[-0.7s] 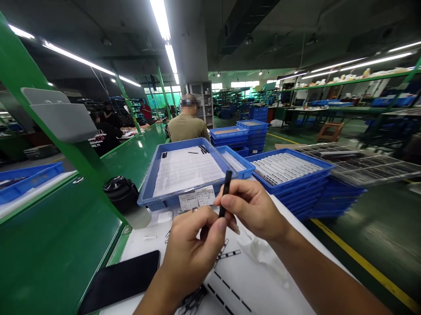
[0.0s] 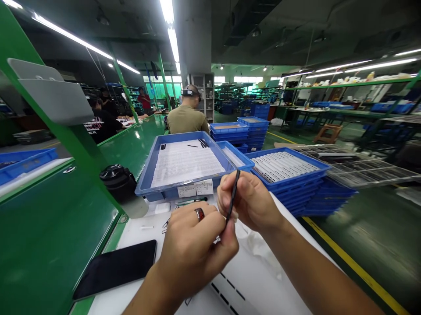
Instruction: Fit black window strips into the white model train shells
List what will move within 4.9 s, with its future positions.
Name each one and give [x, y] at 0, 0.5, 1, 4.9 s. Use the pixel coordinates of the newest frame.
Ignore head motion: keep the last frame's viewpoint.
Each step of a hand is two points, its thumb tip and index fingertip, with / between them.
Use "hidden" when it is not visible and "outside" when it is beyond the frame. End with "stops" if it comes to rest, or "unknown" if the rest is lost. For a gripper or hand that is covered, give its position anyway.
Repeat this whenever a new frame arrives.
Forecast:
white model train shell with red stripe: [227, 291] [227, 291] [227, 291] outside
dark tinted window strip: [232, 198] [230, 217] [233, 215] hidden
black slotted window frame: [232, 198] [230, 217] [233, 215] hidden
left hand: [224, 220]/[215, 247] [232, 228]/[217, 246] [229, 223]/[216, 250] outside
right hand: [240, 177]/[224, 189] [237, 185]/[232, 199] [246, 214]/[232, 204] unknown

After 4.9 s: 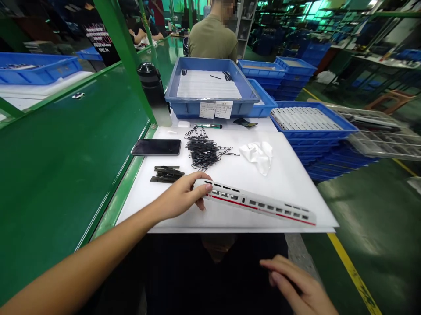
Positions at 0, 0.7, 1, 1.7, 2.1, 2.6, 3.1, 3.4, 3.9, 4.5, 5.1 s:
white model train shell with red stripe: [253, 202] [246, 195] [246, 195] [244, 197] [247, 198] [245, 199] [245, 200] [246, 200] [243, 199] [246, 197] [248, 199]
left hand: [214, 184]/[214, 184] [206, 188]/[214, 187] [205, 188]/[213, 188] [211, 196]/[213, 189] [210, 197]/[212, 189] [210, 197]/[213, 189] [215, 201]/[212, 190] stops
right hand: [271, 271]/[260, 259] [223, 200]/[217, 194] [219, 197]/[217, 195] [239, 198]/[237, 186] [236, 197]/[232, 198] [235, 199]/[233, 194] [239, 202]/[232, 200] [239, 205]/[231, 200] [236, 201]/[230, 200] [237, 200]/[233, 197] [233, 199]/[236, 200]

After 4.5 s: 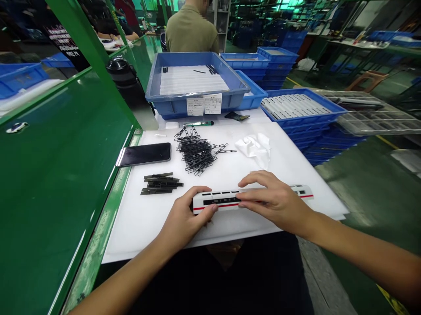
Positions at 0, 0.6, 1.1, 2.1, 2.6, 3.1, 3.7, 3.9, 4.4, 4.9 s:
white model train shell with red stripe: [251, 198] [253, 201] [248, 201] [246, 198] [246, 200] [245, 200] [253, 273] [262, 293] [267, 296] [263, 293]
dark tinted window strip: [222, 201] [223, 204] [224, 208] [223, 204] [222, 207] [222, 207] [231, 229] [242, 241] [243, 251] [241, 252]
black slotted window frame: [222, 201] [223, 204] [224, 208] [223, 204] [222, 207] [222, 207] [231, 229] [242, 241] [243, 251] [241, 252]
left hand: [218, 204]/[211, 192] [216, 207]/[212, 194] [215, 209]/[213, 195] [214, 202]/[211, 194] [215, 205]/[212, 196] [214, 206]/[211, 193] [251, 265]/[254, 263] [262, 278]/[263, 271] [265, 283]/[270, 277] [263, 276]/[268, 278]
right hand: [243, 203]/[237, 200] [238, 203]/[241, 204] [240, 207]/[230, 196] [240, 203]/[227, 200] [240, 206]/[230, 207] [239, 206]/[229, 202] [256, 251]/[236, 220] [261, 259]/[240, 234] [266, 271]/[242, 243] [262, 272]/[242, 248]

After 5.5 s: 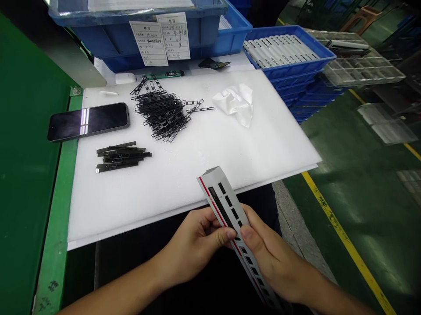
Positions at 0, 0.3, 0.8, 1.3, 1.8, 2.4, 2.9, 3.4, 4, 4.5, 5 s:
white model train shell with red stripe: [241, 240] [240, 234] [234, 222] [228, 78] [206, 103] [197, 94] [196, 105] [206, 108] [232, 120] [230, 131] [235, 126]
dark tinted window strip: [221, 209] [213, 212] [196, 196] hidden [150, 46] [154, 51] [154, 67] [165, 78] [149, 48] [158, 59] [192, 73]
black slotted window frame: [221, 209] [213, 211] [200, 191] [158, 16] [161, 70] [163, 73] [162, 85] [170, 89] [152, 59] [159, 69] [192, 85]
left hand: [242, 234]/[245, 230] [221, 215]/[229, 213] [204, 186]/[218, 186] [204, 32]/[196, 34] [178, 65]/[188, 67] [173, 72]/[180, 67] [185, 77]/[183, 65] [178, 94]/[186, 102] [166, 68]/[170, 79] [175, 76]/[174, 82] [198, 97]/[199, 96]
right hand: [240, 228]/[221, 207] [239, 226]/[218, 197] [227, 210]/[207, 174] [203, 18]/[170, 9] [191, 60]/[174, 61] [196, 70]/[183, 82] [196, 84]/[191, 93] [197, 86]/[199, 89] [213, 78]/[211, 86] [220, 90]/[221, 90] [221, 76]/[218, 78]

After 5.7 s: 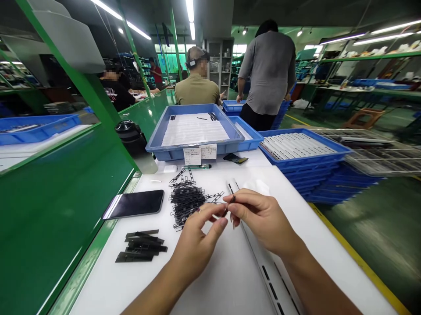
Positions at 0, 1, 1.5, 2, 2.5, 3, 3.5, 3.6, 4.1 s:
dark tinted window strip: [226, 206] [216, 209] [208, 213] [213, 201] [256, 182] stops
black slotted window frame: [226, 206] [218, 212] [241, 207] [240, 201] [275, 182] [265, 221] outside outside [161, 301]
left hand: [225, 218]/[231, 207] [216, 212]/[219, 209] [198, 194]/[196, 197] [199, 194]/[195, 200] [204, 200]/[208, 203] unknown
right hand: [229, 204]/[223, 205] [218, 216]/[213, 223] [237, 193]/[231, 204] [226, 201]/[228, 210] [266, 180]/[272, 186] [295, 160]/[292, 160] outside outside [150, 246]/[149, 250]

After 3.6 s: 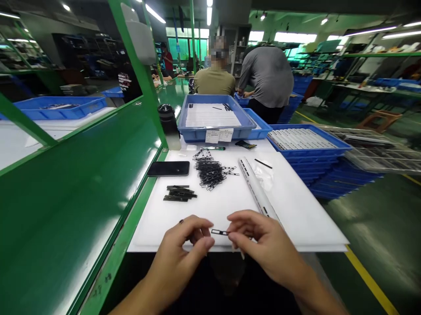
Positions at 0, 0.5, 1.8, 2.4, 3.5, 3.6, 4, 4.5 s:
black slotted window frame: [224, 233] [199, 217] [196, 209] [195, 208] [206, 227] [204, 230] [205, 240] [204, 242]
dark tinted window strip: hidden [182, 190] [197, 209] [196, 210] [206, 227] [204, 230] [205, 240] [204, 242]
left hand: [212, 240]/[213, 236] [188, 213]/[192, 215] [186, 208]/[189, 206] [188, 212]/[190, 207] [201, 222]/[207, 223] [200, 223]/[206, 223] [204, 234]/[207, 232] [199, 234]/[207, 233]
right hand: [231, 234]/[227, 221] [188, 191]/[187, 193] [206, 209]/[207, 208] [204, 209]/[201, 208] [225, 241]/[215, 234] [222, 244]/[212, 236] [209, 247]/[208, 256] [209, 249]/[212, 266]

